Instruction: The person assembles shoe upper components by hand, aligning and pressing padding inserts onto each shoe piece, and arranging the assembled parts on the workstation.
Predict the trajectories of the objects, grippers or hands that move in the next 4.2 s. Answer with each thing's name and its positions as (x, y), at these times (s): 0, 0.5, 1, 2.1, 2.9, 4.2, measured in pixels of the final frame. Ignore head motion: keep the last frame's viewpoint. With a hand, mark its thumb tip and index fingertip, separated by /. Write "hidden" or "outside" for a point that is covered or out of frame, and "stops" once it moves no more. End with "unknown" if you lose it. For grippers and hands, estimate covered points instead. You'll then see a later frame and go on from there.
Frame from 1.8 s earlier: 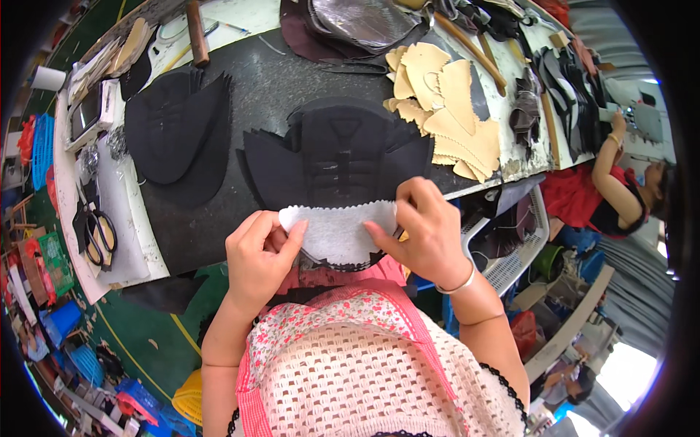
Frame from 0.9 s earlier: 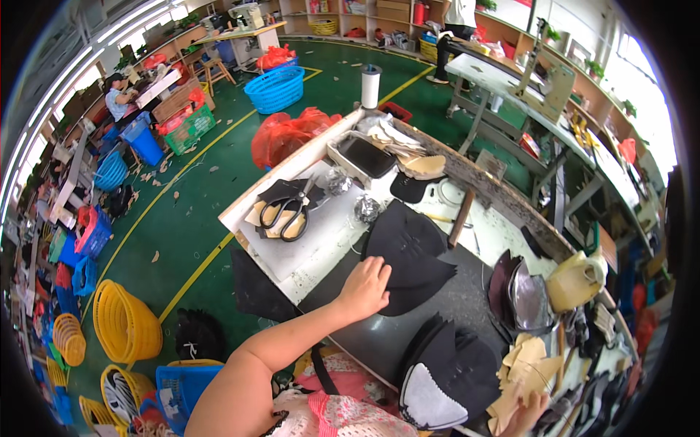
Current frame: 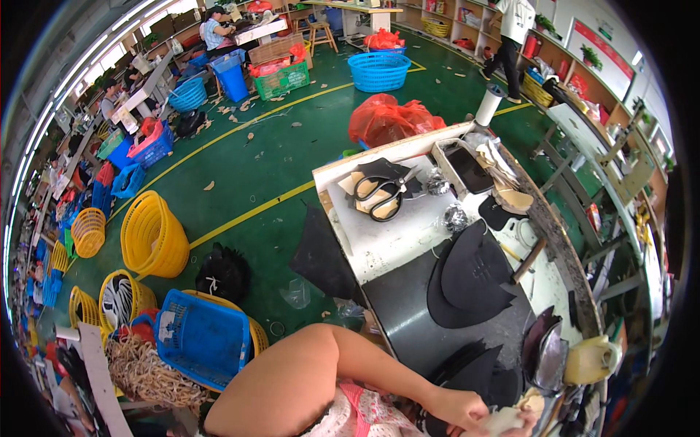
white serrated padding insert: (503, 421) (520, 402) (551, 431) outside (445, 410) (417, 421)
left hand: (482, 431)/(471, 430) (504, 405)/(497, 399) (505, 298)/(507, 281) (485, 425)/(480, 426) (471, 407)/(472, 403) (451, 431)/(449, 428)
right hand: (519, 430)/(509, 434) (497, 423)/(487, 435) outside outside outside outside

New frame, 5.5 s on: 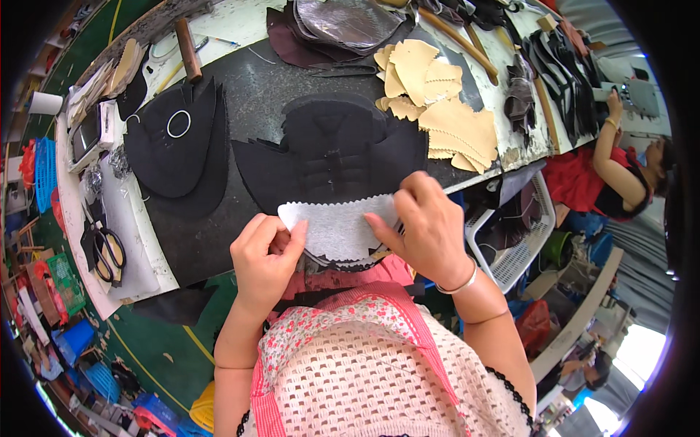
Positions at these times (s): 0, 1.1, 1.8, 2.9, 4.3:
white serrated padding insert: (337, 228) (308, 226) hidden hidden hidden
white serrated padding insert: hidden (462, 128) (461, 123) (355, 107) (363, 259)
black shoe upper piece: (175, 142) (185, 139) (343, 182) (326, 183) (326, 183)
white rubber band: (178, 123) (181, 126) (339, 199) (281, 221) (256, 212)
left hand: (303, 224)/(285, 240) (173, 171)/(168, 164) (430, 255)/(431, 200) (276, 213)/(265, 213) (307, 234)/(321, 249)
right hand: (378, 209)/(404, 208) (479, 158)/(484, 144) (471, 152)/(474, 151) (390, 171)/(378, 165) (465, 187)/(472, 191)

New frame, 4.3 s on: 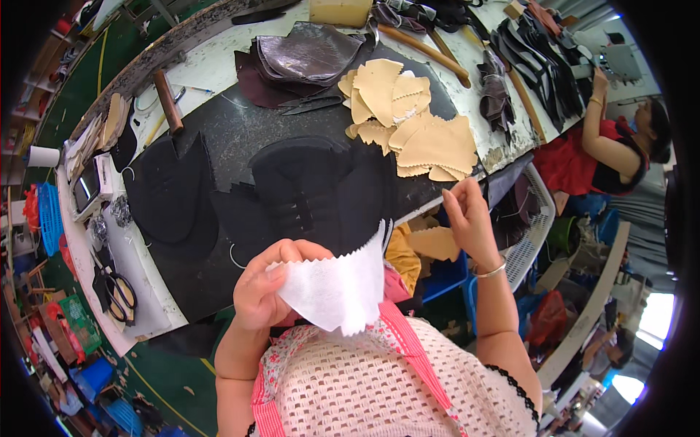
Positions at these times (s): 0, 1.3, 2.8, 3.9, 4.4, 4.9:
white serrated padding insert: (334, 286) (324, 259) hidden hidden hidden hidden
white serrated padding insert: hidden hidden (505, 109) (335, 231) (305, 282) (357, 250)
black shoe upper piece: (167, 191) (167, 191) (298, 220) (306, 212) stops
left hand: (280, 269)/(296, 281) (277, 254)/(265, 256) (344, 301)/(335, 271) (351, 314)/(336, 297) (230, 252)/(246, 261) (313, 308)/(296, 267)
right hand: (444, 197)/(452, 199) (414, 167)/(431, 170) (468, 157)/(466, 150) (365, 324)/(373, 314) (431, 200)/(432, 201) (374, 279)/(390, 267)

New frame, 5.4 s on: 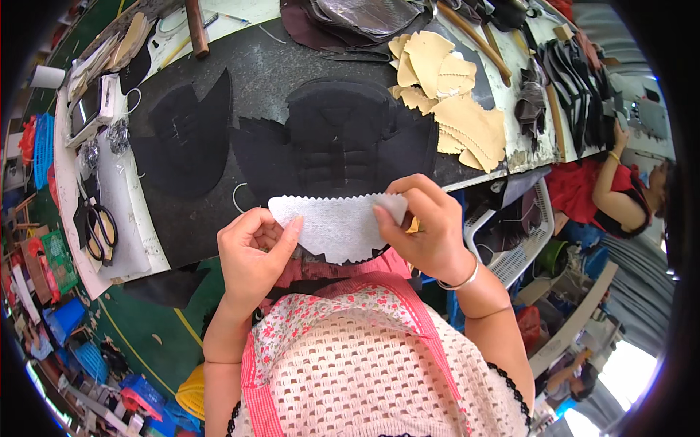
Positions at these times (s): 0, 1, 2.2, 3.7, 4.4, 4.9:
white serrated padding insert: hidden (511, 116) (402, 173) (344, 225) (348, 218) (357, 211)
black shoe upper piece: (184, 140) (179, 131) (342, 164) (342, 164) (340, 150) (335, 159)
left hand: (298, 223)/(286, 234) (196, 179)/(186, 163) (400, 278)/(419, 252) (300, 206)/(290, 210) (311, 205)/(259, 199) (301, 177)/(252, 152)
right hand: (380, 211)/(400, 210) (509, 127)/(516, 128) (401, 292)/(439, 272) (382, 218)/(408, 224) outside outside

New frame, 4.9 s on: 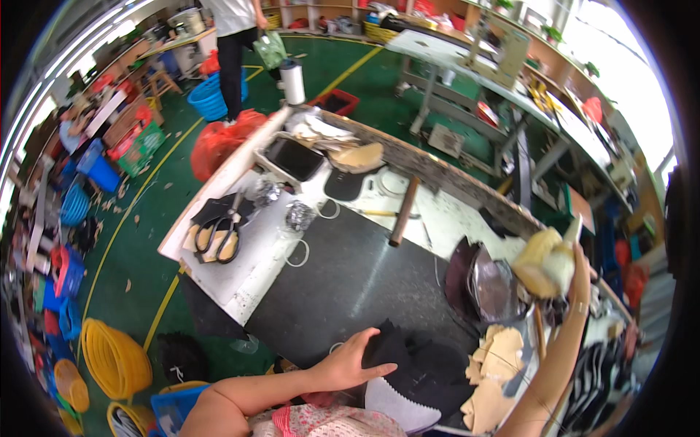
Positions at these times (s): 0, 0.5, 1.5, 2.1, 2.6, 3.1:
yellow glue jug: (544, 262) (508, 279) (498, 276) (494, 276) (508, 278) (508, 278)
glue-stained cup cap: (571, 235) (531, 264) (531, 260) (527, 270) (560, 280) (583, 280)
white serrated padding insert: (399, 408) (407, 404) (400, 403) (400, 403) (399, 408) (383, 389)
black shoe upper piece: (413, 374) (426, 370) (420, 368) (420, 368) (422, 376) (418, 358)
left hand: (389, 369)/(373, 328) (397, 383)/(384, 324) (392, 380)/(383, 320) (394, 380)/(385, 319) (396, 382)/(387, 332) (388, 359)/(392, 312)
right hand: (576, 246)/(566, 245) (516, 274)/(530, 267) (515, 260)/(521, 260) (533, 260)/(534, 250) (579, 290)/(571, 269) (559, 261)/(570, 254)

